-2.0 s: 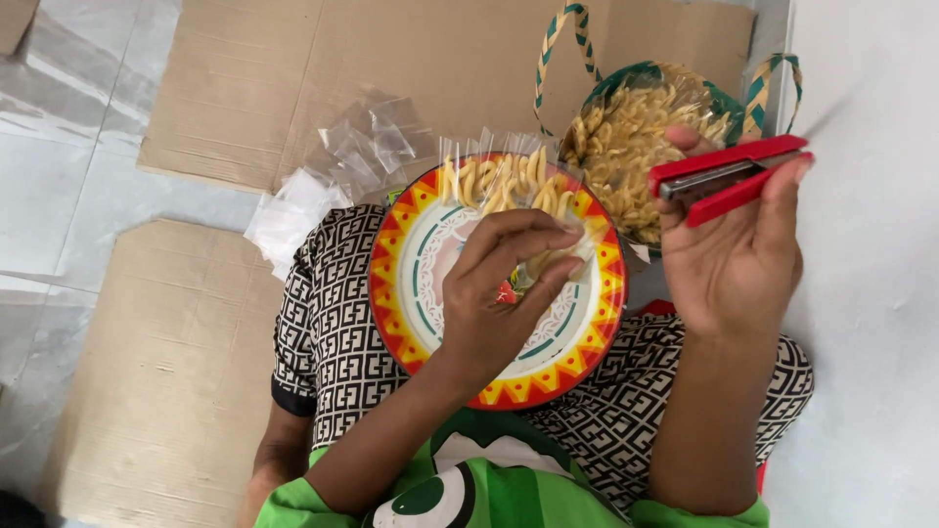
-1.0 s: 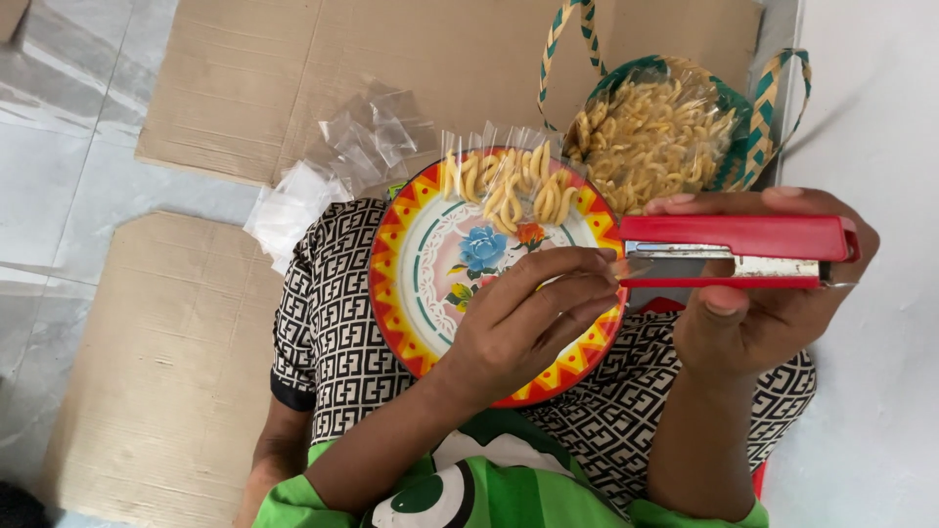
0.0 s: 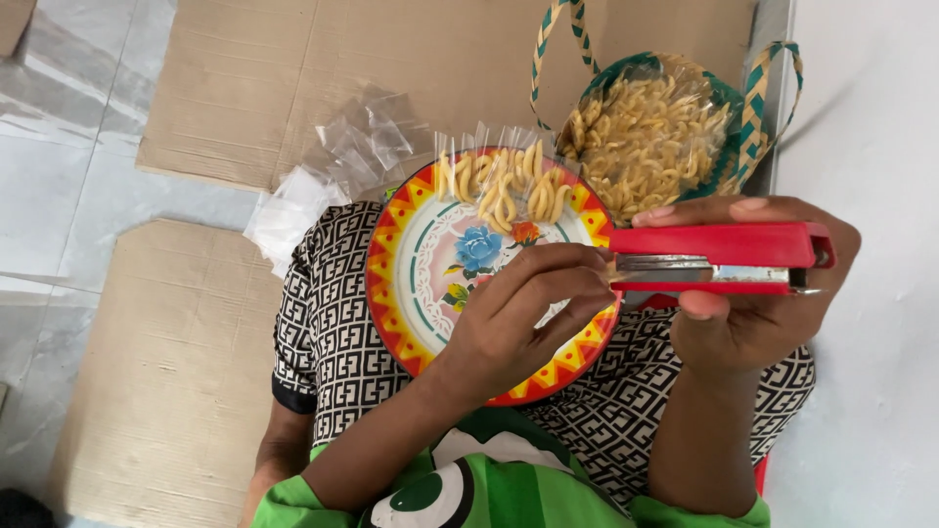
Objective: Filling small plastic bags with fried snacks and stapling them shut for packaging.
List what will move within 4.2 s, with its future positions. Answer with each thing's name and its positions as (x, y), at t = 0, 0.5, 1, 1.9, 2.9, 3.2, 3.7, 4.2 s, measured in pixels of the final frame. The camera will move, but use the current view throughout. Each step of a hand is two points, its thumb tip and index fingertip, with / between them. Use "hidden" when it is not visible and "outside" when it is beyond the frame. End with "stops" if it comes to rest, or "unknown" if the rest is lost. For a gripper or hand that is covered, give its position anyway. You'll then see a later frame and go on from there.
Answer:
red stapler: (719, 257) (702, 267) (657, 284) (680, 248) (711, 229) (677, 235) (676, 239) (629, 264)
small clear bag of snacks: (605, 273) (574, 278) (555, 295) (546, 277) (593, 279) (596, 284) (599, 282) (551, 285)
left hand: (604, 304)/(600, 280) (613, 313)/(579, 219) (600, 313)/(590, 263) (582, 286)/(582, 252) (576, 275)/(589, 256) (577, 278)/(588, 261) (576, 279)/(584, 263) (585, 298)/(567, 248)
right hand: (684, 304)/(763, 209) (651, 298)/(744, 222) (620, 331)/(660, 243) (647, 271)/(716, 212) (701, 261)/(770, 178) (652, 266)/(723, 190) (647, 268)/(713, 200) (585, 294)/(644, 225)

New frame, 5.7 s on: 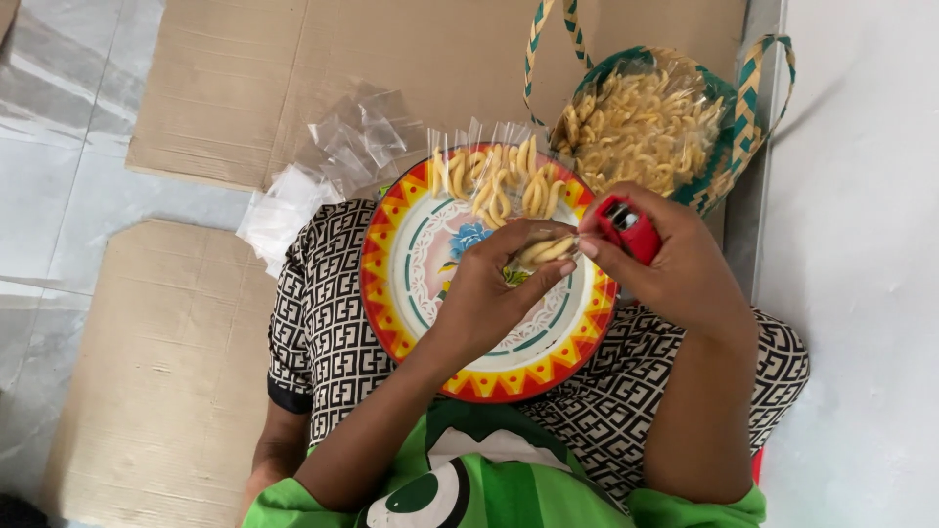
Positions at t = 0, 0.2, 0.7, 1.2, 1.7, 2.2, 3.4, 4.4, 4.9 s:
red stapler: (628, 229) (661, 211) (765, 160) (715, 165) (735, 163) (723, 176) (666, 184) (727, 170) (729, 167)
small clear bag of snacks: (546, 251) (572, 229) (688, 163) (677, 173) (675, 164) (688, 193) hidden hidden hidden
left hand: (569, 271)/(570, 237) (549, 255)/(542, 196) (301, 182)/(293, 161) (308, 198)/(301, 186) (309, 198)/(305, 185) (310, 195)/(307, 184) (311, 199)/(309, 187) (476, 215)/(472, 177) (509, 227)/(484, 162)
right hand: (588, 252)/(594, 228) (618, 229)/(626, 200) (728, 160)/(743, 140) (703, 178)/(718, 158) (718, 175)/(736, 148) (722, 192)/(734, 171) (662, 196)/(671, 183) (709, 181)/(732, 161) (708, 178)/(731, 159)

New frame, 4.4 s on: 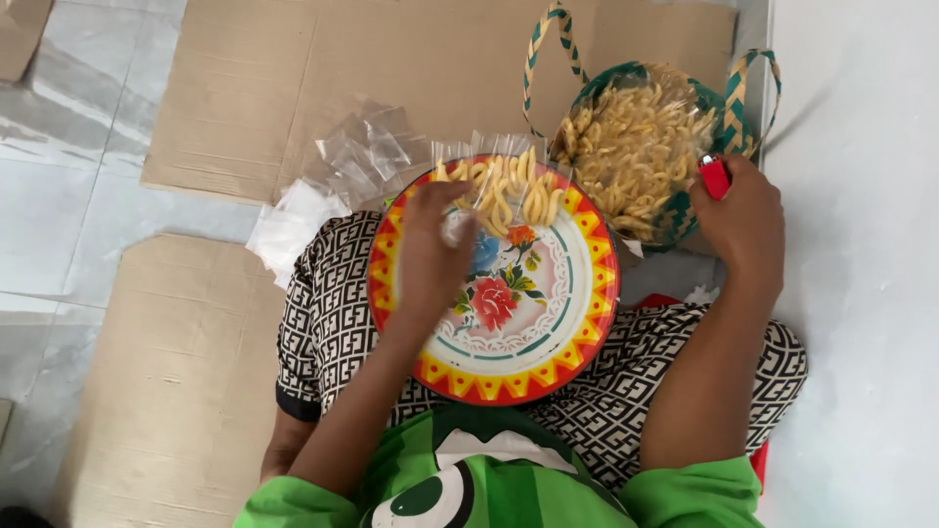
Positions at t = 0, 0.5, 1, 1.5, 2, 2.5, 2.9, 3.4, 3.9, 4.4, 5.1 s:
red stapler: (713, 177) (714, 175) (681, 174) (627, 212) (591, 229) (580, 233) (585, 224) (582, 227) (592, 222) (792, 191) (714, 164)
small clear bag of snacks: (494, 207) (495, 209) (509, 222) (534, 243) (533, 268) (524, 261) (522, 254) (518, 263) (529, 267) stops
left hand: (475, 223)/(470, 187) (506, 235)/(482, 173) (505, 244)/(506, 193) (519, 253)/(536, 211) (523, 254)/(531, 244) (529, 251)/(526, 242) (512, 233)/(521, 230) (500, 240)/(513, 232) (523, 258)/(547, 249) (519, 261)/(535, 242) (541, 283)/(554, 262)
right hand: (696, 188)/(717, 169) (695, 185)/(716, 167) (647, 174)/(644, 157) (585, 224)/(579, 196) (560, 239)/(559, 233) (549, 242)/(549, 233) (555, 235)/(553, 229) (552, 238)/(552, 230) (561, 234)/(561, 222) (848, 191)/(816, 179) (750, 180)/(732, 115)

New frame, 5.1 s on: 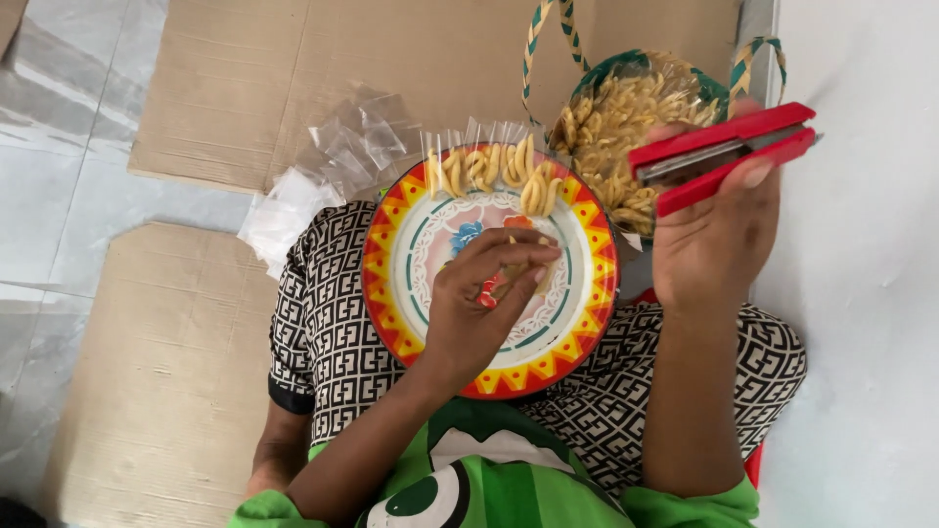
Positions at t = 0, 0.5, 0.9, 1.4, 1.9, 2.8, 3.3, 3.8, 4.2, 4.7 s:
red stapler: (722, 157) (639, 199) (640, 203) (641, 205) (619, 222) (538, 249) (584, 222) (619, 199) (646, 189) (598, 212)
small clear bag of snacks: (525, 268) (537, 271) (543, 270) (544, 272) (545, 267) (507, 271) (526, 278) (541, 275) stops
left hand: (541, 279)/(555, 258) (549, 293)/(569, 273) (551, 296)/(571, 279) (555, 297)/(574, 281) (554, 290)/(537, 239) (528, 290)/(516, 248) (550, 281)/(540, 237) (541, 263)/(538, 251) (538, 264)/(540, 253) (540, 275)/(541, 262)
right hand: (759, 173)/(741, 106) (625, 238)/(655, 139) (625, 247)/(676, 149) (624, 248)/(667, 159) (585, 266)/(632, 185) (511, 294)/(536, 228) (559, 254)/(583, 188) (600, 222)/(632, 165) (631, 215)/(670, 145) (579, 243)/(611, 170)

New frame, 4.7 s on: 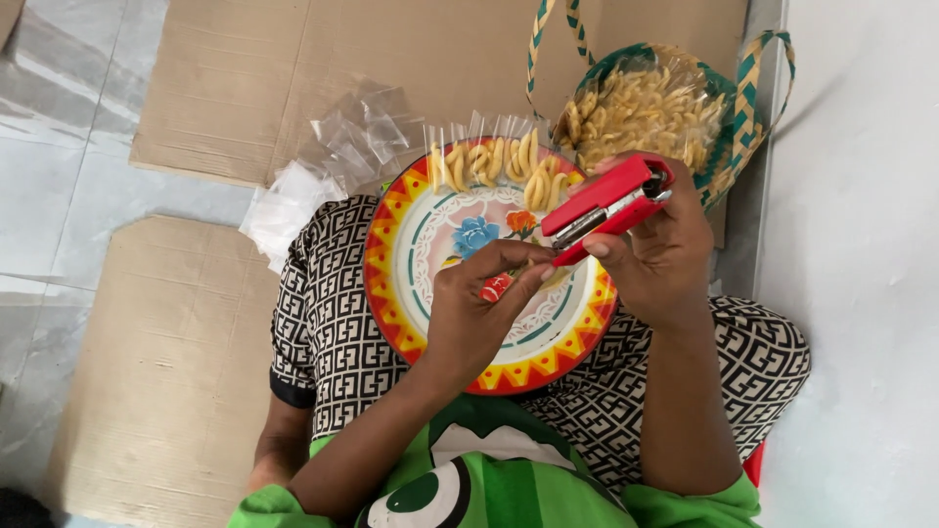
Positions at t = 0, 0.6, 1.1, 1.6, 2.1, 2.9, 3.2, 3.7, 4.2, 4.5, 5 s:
red stapler: (606, 210) (601, 215) (592, 220) (557, 236) (576, 220) (586, 225) (635, 203) (784, 174) (738, 184) (713, 184) (733, 190)
small clear bag of snacks: (552, 274) (549, 281) (531, 274) (512, 276) (531, 275) (522, 249) (545, 215) (706, 168) (706, 188) (687, 198) (692, 198)
left hand: (546, 274)/(546, 260) (550, 280)/(548, 264) (560, 290)/(544, 215) (544, 271)/(529, 238) (562, 285)/(548, 239) (542, 262)/(539, 252) (470, 213)/(481, 186) (297, 206)/(289, 186) (308, 201)/(300, 185) stops
right hand: (586, 241)/(620, 166) (580, 253)/(616, 172) (564, 265)/(603, 185) (533, 269)/(547, 211) (554, 256)/(577, 195) (547, 254)/(546, 229) (583, 216)/(590, 200) (749, 163)/(757, 154) (725, 188)/(743, 194) (708, 195)/(722, 194) (719, 202)/(724, 208)

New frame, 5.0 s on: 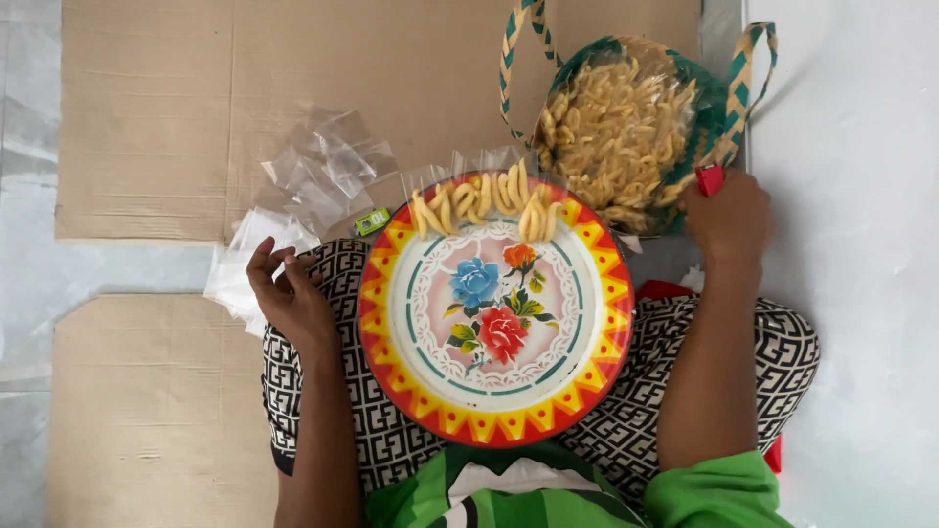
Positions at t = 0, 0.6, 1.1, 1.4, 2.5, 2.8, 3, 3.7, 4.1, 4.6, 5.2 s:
red stapler: (710, 180) (741, 180) (733, 177) (728, 169) (611, 252) (607, 254) (608, 249) (614, 246) (676, 201) (678, 179) (675, 244)
small clear bag of snacks: (428, 213) (428, 213) (434, 225) (433, 238) (546, 299) (543, 313) (546, 312) (552, 321) (559, 333) (562, 343) (579, 316)
left hand: (284, 260)/(271, 242) (326, 259)/(309, 235) (420, 197)/(414, 197) (421, 213)/(411, 209) (537, 272)/(525, 268) (521, 279)/(499, 258) (515, 285)/(553, 285) (515, 293)/(556, 290) (562, 317)/(564, 301) (570, 328)/(578, 312) (567, 330)/(578, 319)
right hand: (698, 194)/(702, 198) (721, 190)/(719, 192) (708, 183)/(711, 185) (690, 168)/(694, 151) (563, 251)/(567, 252) (560, 251)/(564, 251) (561, 247)/(565, 250) (565, 247)/(567, 250) (724, 180)/(689, 174) (734, 172)/(701, 163) (648, 296)/(708, 180)

